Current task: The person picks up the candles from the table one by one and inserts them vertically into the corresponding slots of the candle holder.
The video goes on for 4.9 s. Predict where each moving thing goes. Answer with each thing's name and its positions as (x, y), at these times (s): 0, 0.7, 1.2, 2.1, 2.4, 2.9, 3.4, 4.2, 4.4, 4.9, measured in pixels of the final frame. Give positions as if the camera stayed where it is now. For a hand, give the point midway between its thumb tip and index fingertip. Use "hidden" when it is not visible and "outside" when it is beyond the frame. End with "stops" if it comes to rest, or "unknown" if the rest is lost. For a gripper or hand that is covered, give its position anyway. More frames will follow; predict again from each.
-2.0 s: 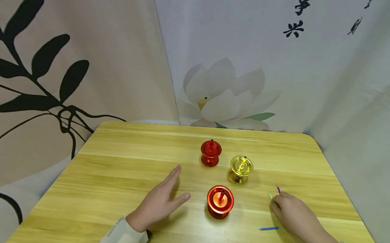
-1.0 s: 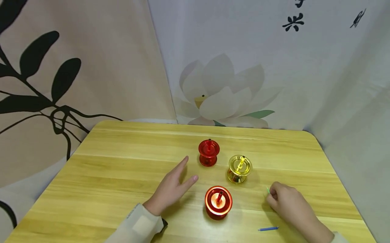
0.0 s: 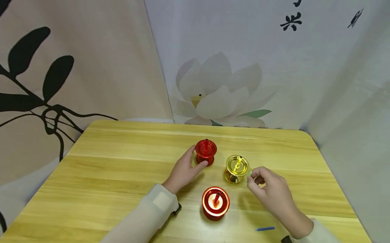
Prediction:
green candle: (250, 174) (232, 162) (219, 148) (209, 134) (207, 137) stops
left hand: (197, 152) (201, 147) (202, 148) (203, 149) (203, 150) (201, 148) (194, 150) (198, 164) (204, 168) (214, 170)
right hand: (247, 179) (230, 165) (216, 152) (206, 137) (204, 138) (206, 140) (222, 150) (251, 168) (257, 175) (268, 188)

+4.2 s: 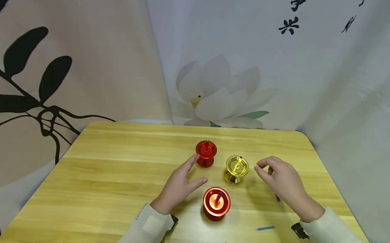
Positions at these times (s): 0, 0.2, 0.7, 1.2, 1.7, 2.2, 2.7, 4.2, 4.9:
purple candle: (277, 197) (277, 197) (276, 193) (275, 189) (273, 187) (270, 187) (264, 175) (245, 156) (242, 157)
left hand: (199, 165) (205, 168) (215, 170) (223, 167) (228, 164) (235, 165) (235, 166) (234, 166) (221, 167)
right hand: (252, 168) (257, 175) (268, 187) (271, 191) (270, 191) (268, 191) (260, 179) (240, 159) (246, 172)

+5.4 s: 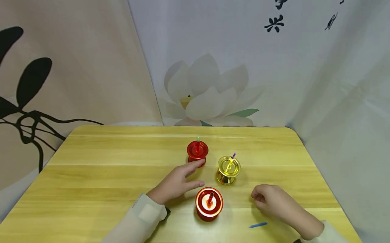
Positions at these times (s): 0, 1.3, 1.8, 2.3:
blue candle: (258, 225) (243, 204) (227, 191) (219, 186)
left hand: (201, 171) (208, 199) stops
right hand: (249, 202) (240, 210) (222, 197) (214, 191)

